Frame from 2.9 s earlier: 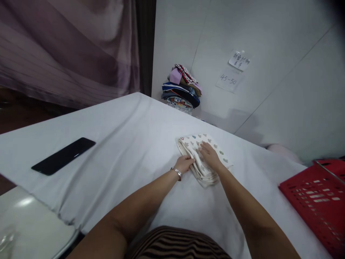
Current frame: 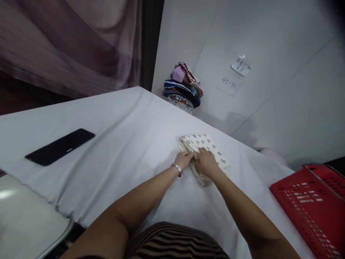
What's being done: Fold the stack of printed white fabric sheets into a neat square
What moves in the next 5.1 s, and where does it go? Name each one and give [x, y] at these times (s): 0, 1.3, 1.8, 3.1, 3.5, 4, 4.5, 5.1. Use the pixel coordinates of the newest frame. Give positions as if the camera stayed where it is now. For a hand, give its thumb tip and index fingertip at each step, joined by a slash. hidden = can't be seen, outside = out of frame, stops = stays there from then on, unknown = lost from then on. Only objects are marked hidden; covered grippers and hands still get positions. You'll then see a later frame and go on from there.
left hand: [193, 154]/[191, 160] [190, 152]/[186, 155] [191, 152]/[189, 154] unknown
right hand: [197, 159]/[196, 155] [199, 159]/[198, 158] [199, 159]/[198, 157] [193, 152]/[191, 151] [194, 147]/[191, 144] [189, 143]/[188, 137] [184, 137]/[182, 135] [178, 141]/[174, 140]

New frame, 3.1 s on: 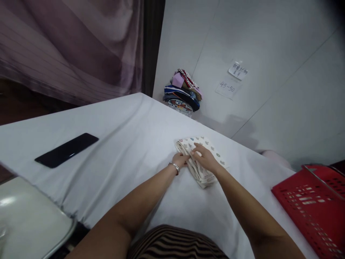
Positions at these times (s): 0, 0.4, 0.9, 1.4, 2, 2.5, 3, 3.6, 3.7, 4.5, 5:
right hand: [192, 154]/[191, 153] [194, 149]/[190, 146] [188, 145]/[187, 140] [183, 139]/[182, 138] [178, 144]/[174, 143] [178, 144]/[177, 143] [179, 141]/[176, 141] [181, 138]/[180, 135] [182, 140]/[180, 136] [189, 169]/[190, 156] [194, 182]/[194, 167]

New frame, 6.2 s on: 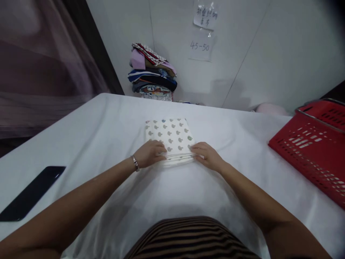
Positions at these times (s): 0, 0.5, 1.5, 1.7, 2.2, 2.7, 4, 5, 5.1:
stack of printed white fabric sheets: [169, 140] [170, 142] [171, 143] [171, 143] [171, 144] [171, 144] [171, 144] [171, 147] [170, 147]
left hand: [166, 155]/[166, 151] [159, 160]/[165, 157] [172, 160]/[171, 161] [171, 160]/[171, 161] [170, 159]/[170, 160] [173, 164]/[172, 161] [173, 165]/[173, 161] [165, 165]/[165, 166] [164, 167]/[166, 168]
right hand: [196, 156]/[191, 151] [196, 154]/[188, 151] [190, 156]/[188, 155] [191, 156]/[187, 156] [194, 156]/[188, 154] [195, 157]/[188, 156] [194, 158]/[189, 156] [195, 163]/[187, 161] [196, 164]/[188, 162]

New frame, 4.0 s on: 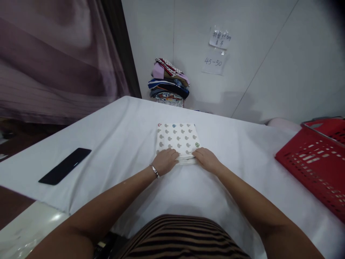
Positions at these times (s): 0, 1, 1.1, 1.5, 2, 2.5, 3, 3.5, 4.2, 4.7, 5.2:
stack of printed white fabric sheets: [178, 142] [177, 145] [177, 145] [174, 146] [173, 146] [175, 146] [178, 145] [180, 144] [179, 152] [167, 149] [169, 147]
left hand: [177, 161]/[178, 157] [170, 159]/[171, 160] [170, 160]/[171, 162] [171, 162]/[171, 164] [172, 163]/[171, 165] [172, 163]/[171, 165] [171, 161]/[173, 162] [156, 145]/[154, 144] [161, 143]/[155, 137] [151, 136]/[150, 142] [154, 132]/[152, 129]
right hand: [197, 157]/[192, 155] [198, 162]/[190, 160] [198, 163]/[191, 160] [173, 138]/[171, 130] [156, 128]/[158, 120] [156, 133]/[158, 128] [183, 132]/[185, 126] [198, 141]/[203, 137] [192, 152]/[200, 147] [196, 141]/[197, 135] [191, 138]/[193, 134]

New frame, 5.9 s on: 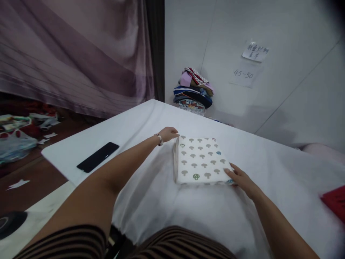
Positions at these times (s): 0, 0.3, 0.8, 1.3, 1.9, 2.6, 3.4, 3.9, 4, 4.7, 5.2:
left hand: [179, 136]/[178, 135] [174, 167]/[173, 166] [180, 183]/[176, 180] [175, 169]/[173, 169] [182, 145]/[180, 147] [181, 142]/[175, 137] [193, 155]/[192, 148] [193, 154]/[192, 147] [193, 154]/[192, 147] [192, 155]/[192, 148] [196, 160]/[193, 148]
right hand: [226, 169]/[226, 163] [225, 172]/[227, 161] [185, 190]/[179, 176] [184, 180]/[179, 173] [182, 185]/[175, 178] [180, 187]/[172, 181] [179, 197]/[174, 184] [231, 182]/[240, 169] [228, 180]/[236, 167] [235, 181]/[230, 176] [233, 181]/[229, 169]

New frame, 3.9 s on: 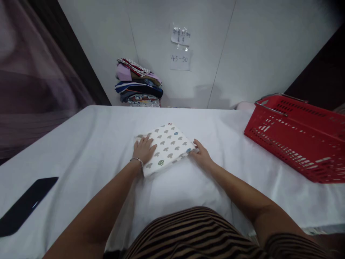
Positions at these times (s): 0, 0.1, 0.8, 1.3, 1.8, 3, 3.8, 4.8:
stack of printed white fabric sheets: [164, 148] [165, 148] [167, 147] [165, 147] [165, 148] [165, 149] [182, 145] [180, 143]
left hand: [155, 145]/[153, 139] [155, 145]/[153, 139] [155, 146]/[153, 140] [159, 148]/[153, 140] [160, 147]/[154, 141] [156, 139]/[149, 133] [169, 154]/[161, 151] [155, 138]/[157, 143]
right hand: [192, 151]/[195, 139] [190, 151]/[192, 139] [194, 149]/[190, 147] [192, 150]/[187, 143] [194, 149]/[188, 138] [168, 129]/[171, 124] [189, 125]/[190, 120] [179, 158]/[178, 154]

